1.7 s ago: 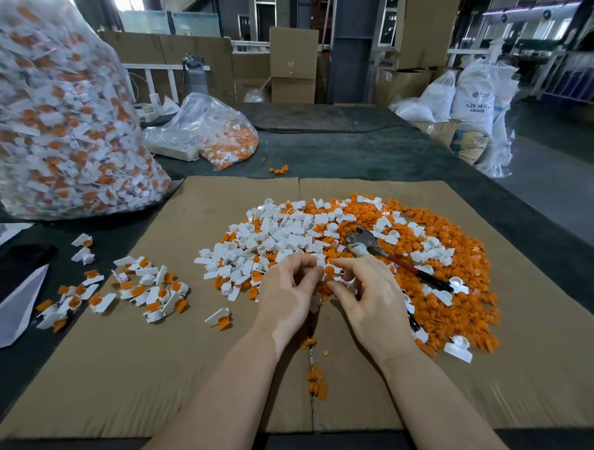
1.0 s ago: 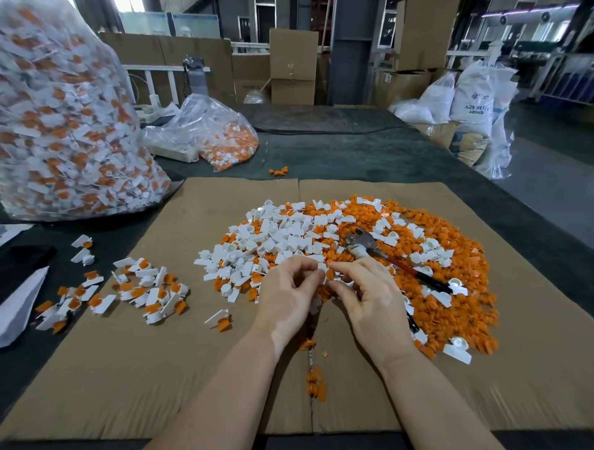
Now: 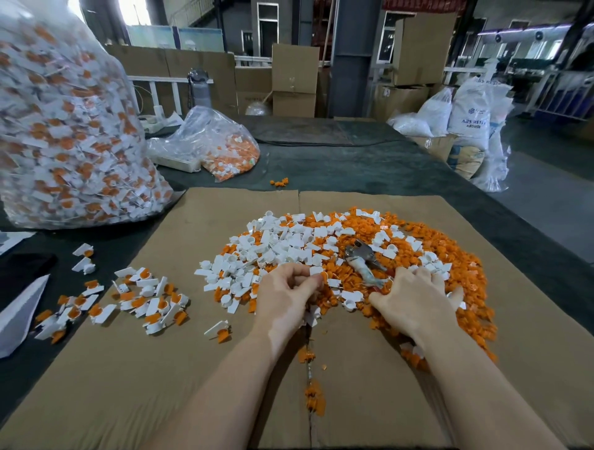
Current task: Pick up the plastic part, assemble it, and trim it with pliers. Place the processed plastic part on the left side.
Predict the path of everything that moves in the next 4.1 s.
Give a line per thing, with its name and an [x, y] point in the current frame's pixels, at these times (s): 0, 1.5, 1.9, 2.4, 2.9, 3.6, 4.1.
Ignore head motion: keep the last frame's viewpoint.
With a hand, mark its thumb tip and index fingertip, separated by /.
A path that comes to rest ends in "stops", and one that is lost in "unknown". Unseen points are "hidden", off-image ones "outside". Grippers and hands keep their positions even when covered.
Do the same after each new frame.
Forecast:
pliers with red and black handles: [376, 270] [344, 271] [343, 271] [349, 273] [363, 263] [370, 269] [370, 269]
white and orange plastic clip: [316, 271] [306, 245] [308, 246] [301, 253] [310, 271] [320, 283] [318, 286]
left hand: [320, 273]/[315, 275] [304, 244]/[303, 247] [307, 247]/[305, 249] [296, 254]/[297, 257] [300, 268]/[307, 258] [321, 289]/[323, 266] [325, 287]/[332, 268]
right hand: [372, 286]/[394, 279] [331, 263]/[351, 290] [331, 265]/[347, 292] [338, 278]/[354, 278] [350, 281]/[360, 261] [335, 287]/[329, 279] [329, 287]/[327, 283]

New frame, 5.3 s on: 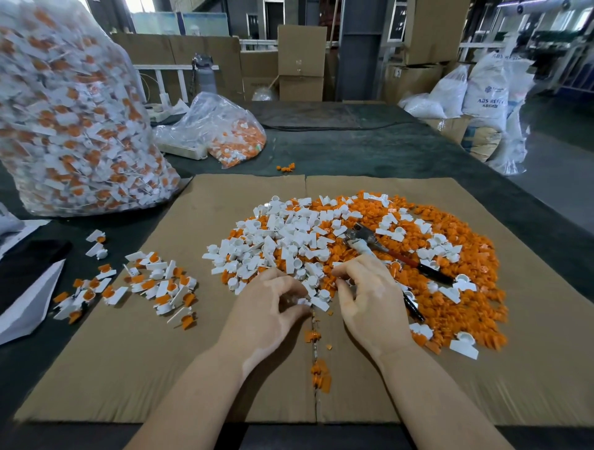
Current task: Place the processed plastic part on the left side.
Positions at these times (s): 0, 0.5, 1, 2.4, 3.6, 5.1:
left hand: [314, 299]/[311, 287] [284, 284]/[282, 275] [288, 274]/[295, 260] [322, 266]/[328, 265] [231, 244]/[235, 241] [331, 264]/[339, 263]
right hand: [342, 280]/[336, 277] [343, 279]/[336, 277] [348, 282]/[336, 277] [341, 273]/[337, 267] [348, 267]/[343, 262] [343, 266]/[340, 260]

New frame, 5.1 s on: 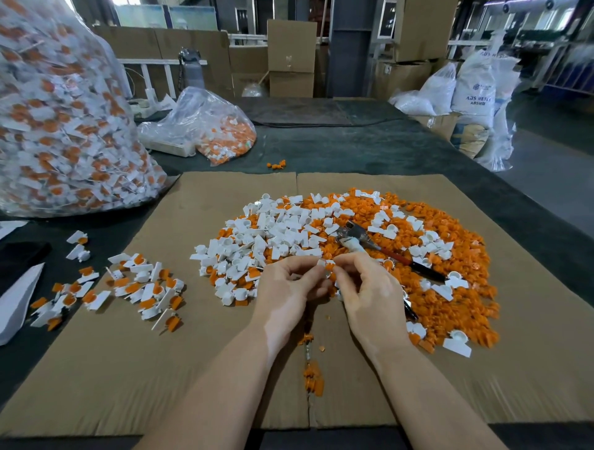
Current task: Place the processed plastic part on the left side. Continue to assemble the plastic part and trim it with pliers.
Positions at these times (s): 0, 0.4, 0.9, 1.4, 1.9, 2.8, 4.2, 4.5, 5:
pliers with red and black handles: [369, 249] [369, 249] [369, 249] [369, 249] [369, 249] [370, 253] [344, 257] [346, 256] [371, 247]
white and orange plastic clip: [326, 265] [324, 267] [326, 271] [315, 265] [315, 267] [313, 262] [302, 229] [303, 228] [308, 252]
left hand: [324, 263]/[331, 262] [317, 265]/[319, 266] [324, 274]/[329, 276] [314, 266]/[317, 260] [315, 268]/[324, 259] [317, 264]/[320, 256] [302, 230]/[302, 227] [304, 228]/[303, 225] [301, 255]/[307, 244]
right hand: [335, 265]/[332, 260] [331, 271]/[328, 264] [333, 277]/[333, 280] [336, 271]/[330, 256] [324, 273]/[317, 256] [368, 270]/[393, 258] [330, 259]/[346, 280] [328, 254]/[344, 272] [356, 251]/[383, 242]

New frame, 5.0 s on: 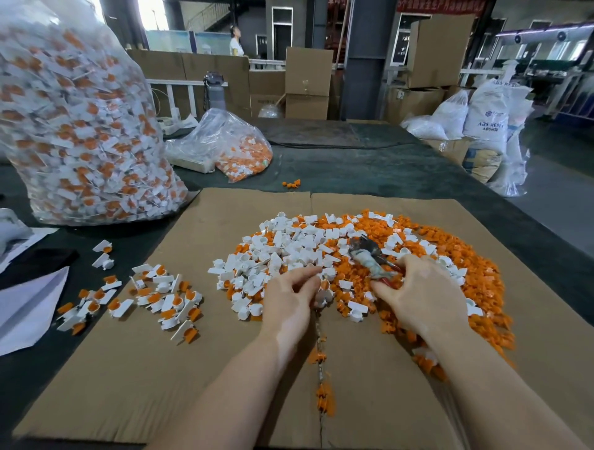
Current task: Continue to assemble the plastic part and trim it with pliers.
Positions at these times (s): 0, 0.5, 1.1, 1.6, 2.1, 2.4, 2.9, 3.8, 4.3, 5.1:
white and orange plastic clip: [323, 272] [323, 280] [299, 276] [257, 298] [215, 321] stops
left hand: [316, 274]/[322, 263] [317, 280]/[325, 273] [292, 269]/[305, 267] [231, 260]/[234, 252] [331, 287]/[333, 272] [319, 284]/[329, 271] [332, 288]/[332, 281] [334, 282]/[333, 284] [335, 285]/[337, 286] [328, 283]/[334, 283]
right hand: [370, 273]/[396, 265] [358, 277]/[364, 258] [342, 290]/[343, 291] [346, 292]/[349, 292] [342, 313]/[350, 309] [344, 313]/[348, 308] [349, 310]/[348, 308] [353, 289]/[349, 281] [345, 296]/[354, 305] [340, 301]/[339, 278]

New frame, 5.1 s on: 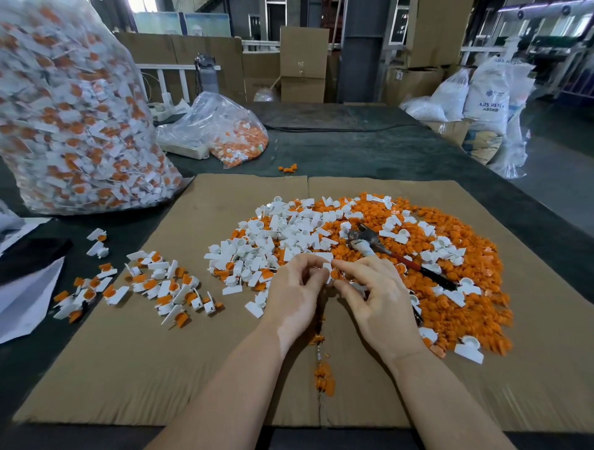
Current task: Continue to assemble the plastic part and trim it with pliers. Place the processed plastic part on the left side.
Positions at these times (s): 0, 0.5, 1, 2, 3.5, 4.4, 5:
pliers with red and black handles: [380, 253] [380, 253] [380, 253] [380, 255] [358, 260] [376, 249] [382, 254]
white and orange plastic clip: [330, 271] [332, 271] [332, 270] [325, 262] [316, 237] [327, 259] [332, 275]
left hand: [326, 265]/[332, 265] [327, 265]/[331, 266] [334, 267]/[330, 265] [329, 263]/[327, 264] [315, 241]/[315, 244] [319, 257]/[326, 248] [342, 280]/[340, 259]
right hand: [338, 283]/[337, 260] [338, 282]/[335, 265] [340, 280]/[336, 264] [375, 272]/[402, 264] [340, 259]/[365, 282] [359, 260]/[371, 241] [341, 280]/[339, 279]

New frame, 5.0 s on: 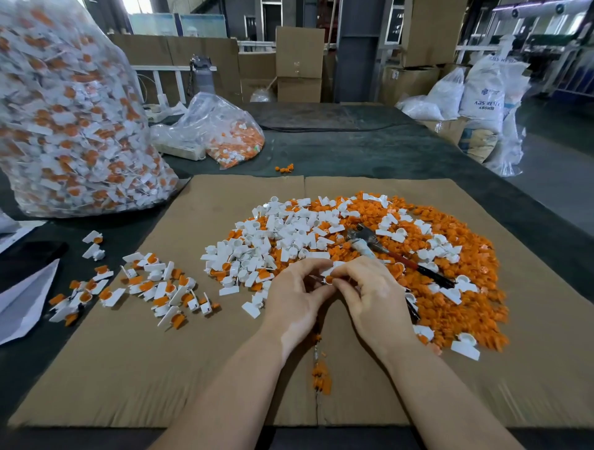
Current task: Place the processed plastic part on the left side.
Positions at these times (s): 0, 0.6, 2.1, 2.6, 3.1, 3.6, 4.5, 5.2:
white and orange plastic clip: [329, 274] [269, 257] hidden hidden hidden hidden hidden hidden
left hand: [338, 279]/[336, 258] [262, 249]/[261, 248] [325, 267]/[327, 260] [322, 273]/[321, 258] [322, 267]/[325, 272] [324, 271]/[324, 273] [320, 269]/[328, 270] [326, 272]/[326, 272]
right hand: [337, 279]/[335, 278] [340, 274]/[340, 275] [344, 275]/[347, 278] [341, 277]/[338, 274] [346, 267]/[342, 263] [334, 275]/[340, 280] [331, 281]/[324, 263] [350, 262]/[359, 245]

